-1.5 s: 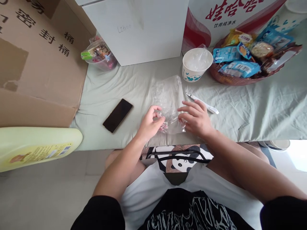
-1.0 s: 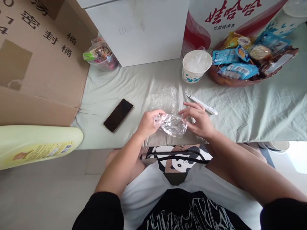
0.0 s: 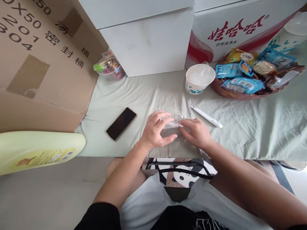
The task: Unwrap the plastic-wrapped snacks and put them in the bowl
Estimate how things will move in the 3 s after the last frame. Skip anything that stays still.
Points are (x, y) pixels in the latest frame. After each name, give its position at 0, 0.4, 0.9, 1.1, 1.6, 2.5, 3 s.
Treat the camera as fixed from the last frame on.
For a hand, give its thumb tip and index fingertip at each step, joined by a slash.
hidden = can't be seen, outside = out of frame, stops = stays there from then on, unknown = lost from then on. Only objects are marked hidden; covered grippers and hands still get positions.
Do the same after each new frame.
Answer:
clear plastic wrap sheet: (174, 121) (179, 124) (195, 110) (199, 99) (193, 83) (201, 76) (204, 72)
white paper cup with teal print: (200, 79) (200, 79) (200, 79) (200, 79) (200, 79) (200, 79) (206, 75)
left hand: (174, 131)/(169, 115) (178, 124)/(177, 124) (185, 97)/(182, 104) (183, 94)/(186, 87) (196, 80)/(194, 80) (192, 81)/(193, 83) (211, 69)/(206, 63)
right hand: (179, 126)/(178, 129) (184, 125)/(182, 126) (211, 100)/(205, 107) (204, 103)/(207, 98) (220, 89)/(208, 90) (225, 84)/(216, 89) (236, 93)/(232, 92)

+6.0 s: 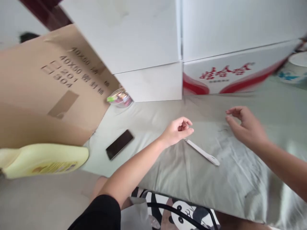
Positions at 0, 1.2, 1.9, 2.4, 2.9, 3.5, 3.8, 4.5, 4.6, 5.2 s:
clear plastic bowl: (121, 99) (127, 108) (188, 104) (262, 124) (256, 117) stops
dark red snack packets: hidden (132, 105) (176, 108) (174, 130) stops
plastic-wrapped pink snack pack: hidden (137, 114) (186, 113) (193, 118) stops
plastic-wrapped green-edged cracker pack: (114, 98) (124, 109) (154, 107) (183, 106) stops
left hand: (194, 131)/(190, 127) (114, 133)/(116, 136) (127, 134)/(128, 138) (138, 133)/(139, 135) (141, 132)/(142, 134) (121, 127)/(126, 127) (108, 127)/(113, 126) (102, 126)/(100, 133) (103, 126)/(100, 131) (105, 130)/(98, 135)
right hand: (226, 117)/(227, 113) (125, 117)/(128, 118) (185, 113)/(193, 119) (258, 140)/(259, 138) (208, 140)/(209, 131) (192, 135)/(190, 127) (166, 136)/(162, 128) (121, 127)/(120, 122) (122, 126)/(120, 122) (115, 122)/(112, 118)

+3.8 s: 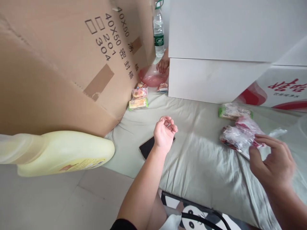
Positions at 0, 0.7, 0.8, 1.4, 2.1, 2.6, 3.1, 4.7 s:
dark red snack packets: (235, 139) (235, 139) (235, 139) (235, 139) (234, 130) (224, 120) (217, 130) (168, 121)
plastic-wrapped pink snack pack: (249, 128) (249, 128) (249, 128) (249, 128) (251, 125) (237, 114) (243, 121) (243, 121)
clear plastic wrap sheet: (236, 136) (236, 136) (236, 136) (236, 136) (235, 128) (225, 118) (216, 130) (170, 117)
left hand: (165, 120)/(168, 120) (143, 116)/(144, 125) (143, 117)/(144, 123) (148, 122)/(140, 127) (173, 126)/(164, 127) (170, 127)/(162, 127) (157, 127)/(151, 124) (167, 116)/(164, 110)
right hand: (250, 145)/(249, 135) (165, 122)/(163, 116) (164, 121)/(161, 116) (152, 114)/(147, 108) (228, 139)/(247, 125) (219, 128)/(233, 117) (211, 133)/(211, 123) (165, 115)/(169, 111)

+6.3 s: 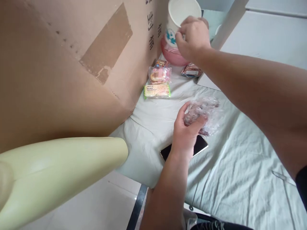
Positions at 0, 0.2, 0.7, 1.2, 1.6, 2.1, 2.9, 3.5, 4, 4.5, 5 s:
dark red snack packets: (201, 117) (195, 116) (260, 133) (281, 141) (286, 154) (265, 161) outside (293, 171) (291, 172) (267, 153) (288, 181)
clear plastic wrap sheet: (203, 115) (196, 113) (262, 129) (286, 139) (290, 153) (271, 165) outside (294, 169) (293, 172) (272, 152) (296, 179)
white paper cup with teal print: hidden (193, 72) (257, 122) (284, 120) stops
white utility knife: (285, 178) (285, 178) (285, 178) (285, 178) (285, 178) (285, 178) (285, 178) outside outside (286, 170) outside
left hand: (215, 113)/(193, 101) (203, 112)/(183, 101) (280, 138)/(240, 110) (295, 148)/(253, 117) outside/(266, 126) (272, 166)/(260, 135) outside/(298, 178) outside/(285, 146) (305, 179)/(287, 151) (268, 159)/(264, 141) (298, 172)/(274, 150)

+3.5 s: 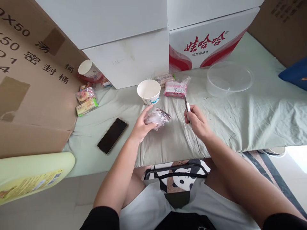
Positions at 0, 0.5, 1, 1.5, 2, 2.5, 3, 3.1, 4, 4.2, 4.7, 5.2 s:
clear plastic bowl: (229, 79) (229, 79) (229, 79) (229, 79) (229, 79) (229, 79) (229, 79) (229, 79) (229, 79) (229, 78) (202, 72) (202, 72)
dark red snack packets: (158, 118) (163, 119) (156, 114) (165, 125) (165, 124) (163, 125) (164, 124) (164, 125) (232, 72) (198, 74) stops
clear plastic wrap sheet: (158, 117) (164, 118) (158, 112) (167, 121) (163, 121) (159, 120) (158, 118) (158, 120) (150, 117) (156, 120) (152, 120) (166, 126)
white utility knife: (188, 108) (176, 112) (170, 119) (190, 108) (197, 114) stops
left hand: (159, 122)/(154, 106) (163, 119)/(158, 108) (157, 118)/(152, 108) (159, 117)/(155, 111) (139, 118)/(133, 110) (146, 117)/(133, 112) (158, 125)/(155, 128) (156, 124)/(152, 127) (143, 115)/(144, 121) (143, 116)/(146, 120) (142, 116)/(151, 120) (152, 119)/(153, 117)
right hand: (185, 112)/(184, 113) (168, 117)/(170, 112) (169, 121)/(167, 119) (188, 112)/(185, 107) (190, 114)/(187, 113) (175, 126)/(174, 127) (169, 140)/(166, 142) (174, 125)/(170, 120) (227, 73)/(236, 69) (234, 76)/(251, 68) (189, 105)/(189, 95) (174, 123)/(181, 126)

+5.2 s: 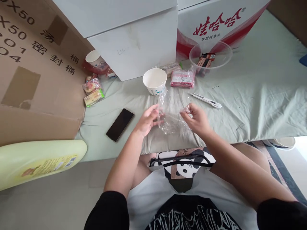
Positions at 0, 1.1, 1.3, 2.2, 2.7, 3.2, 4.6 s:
clear plastic wrap sheet: (171, 115) (164, 124) (160, 123) (165, 124) (165, 121) (167, 122) (177, 117)
left hand: (158, 107)/(158, 106) (142, 123)/(144, 113) (133, 114)/(127, 103) (138, 113)/(137, 110) (136, 114)/(137, 111) (141, 117)/(139, 119) (166, 118)/(165, 118)
right hand: (180, 112)/(187, 115) (190, 108)/(186, 101) (196, 104)/(194, 90) (190, 103)/(191, 93) (196, 108)/(198, 114) (195, 109)/(197, 114) (189, 113)/(190, 116)

